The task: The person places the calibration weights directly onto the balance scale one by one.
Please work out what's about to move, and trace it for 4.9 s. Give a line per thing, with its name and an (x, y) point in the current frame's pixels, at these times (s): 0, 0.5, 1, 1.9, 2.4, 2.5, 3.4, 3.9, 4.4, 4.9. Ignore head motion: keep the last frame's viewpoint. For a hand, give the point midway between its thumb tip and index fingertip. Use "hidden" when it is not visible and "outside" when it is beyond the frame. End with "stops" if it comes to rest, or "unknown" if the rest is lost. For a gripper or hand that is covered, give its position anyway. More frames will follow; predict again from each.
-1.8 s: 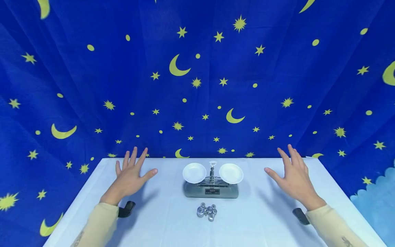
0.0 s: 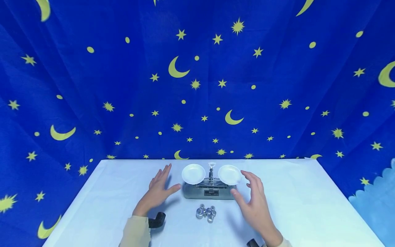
medium-large silver calibration weight: (210, 218) (210, 218) (210, 218) (210, 218) (210, 218) (210, 218) (210, 218) (210, 218) (210, 215) (213, 210)
left hand: (174, 174) (181, 177) (187, 181) (189, 184) stops
right hand: (236, 180) (224, 190) (218, 198) (208, 216) (208, 219) (208, 219) (207, 219) (208, 217) (210, 214) (211, 208)

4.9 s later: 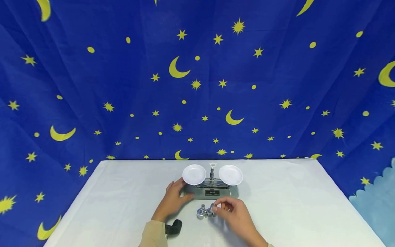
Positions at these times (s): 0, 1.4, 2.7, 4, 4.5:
medium-large silver calibration weight: (214, 210) (224, 184) (229, 168) stops
right hand: (212, 208) (221, 182) (228, 167) stops

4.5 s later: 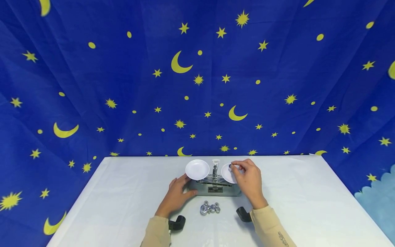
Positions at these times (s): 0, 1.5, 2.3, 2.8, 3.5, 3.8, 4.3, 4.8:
right hand: (231, 166) (219, 174) (211, 187) (210, 196) (211, 201) (212, 202) (210, 207) (209, 208)

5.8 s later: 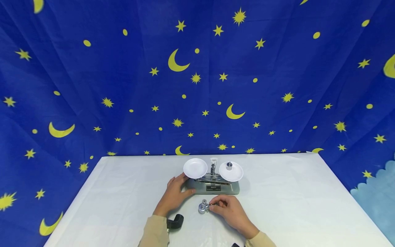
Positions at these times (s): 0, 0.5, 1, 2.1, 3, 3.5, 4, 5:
medium silver calibration weight: (210, 207) (210, 206) (211, 205) (212, 200) (216, 196) (220, 191) (227, 185) (235, 172)
right hand: (208, 206) (208, 205) (209, 204) (211, 199) (214, 194) (218, 191) (226, 184) (234, 170)

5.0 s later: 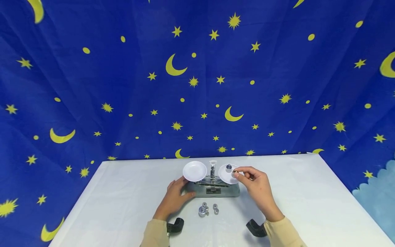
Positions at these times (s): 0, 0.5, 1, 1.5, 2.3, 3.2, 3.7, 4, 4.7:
right hand: (234, 173) (235, 169) (235, 169) (234, 169) (236, 169) (233, 174) (226, 183) (220, 189) (213, 202)

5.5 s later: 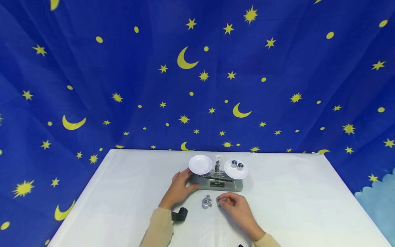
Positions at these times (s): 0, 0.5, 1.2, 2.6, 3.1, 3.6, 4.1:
small silver calibration weight: (218, 204) (219, 204) (219, 204) (219, 202) (219, 200) (220, 195) (220, 189)
right hand: (217, 201) (217, 203) (217, 203) (218, 200) (217, 198) (218, 194) (217, 189)

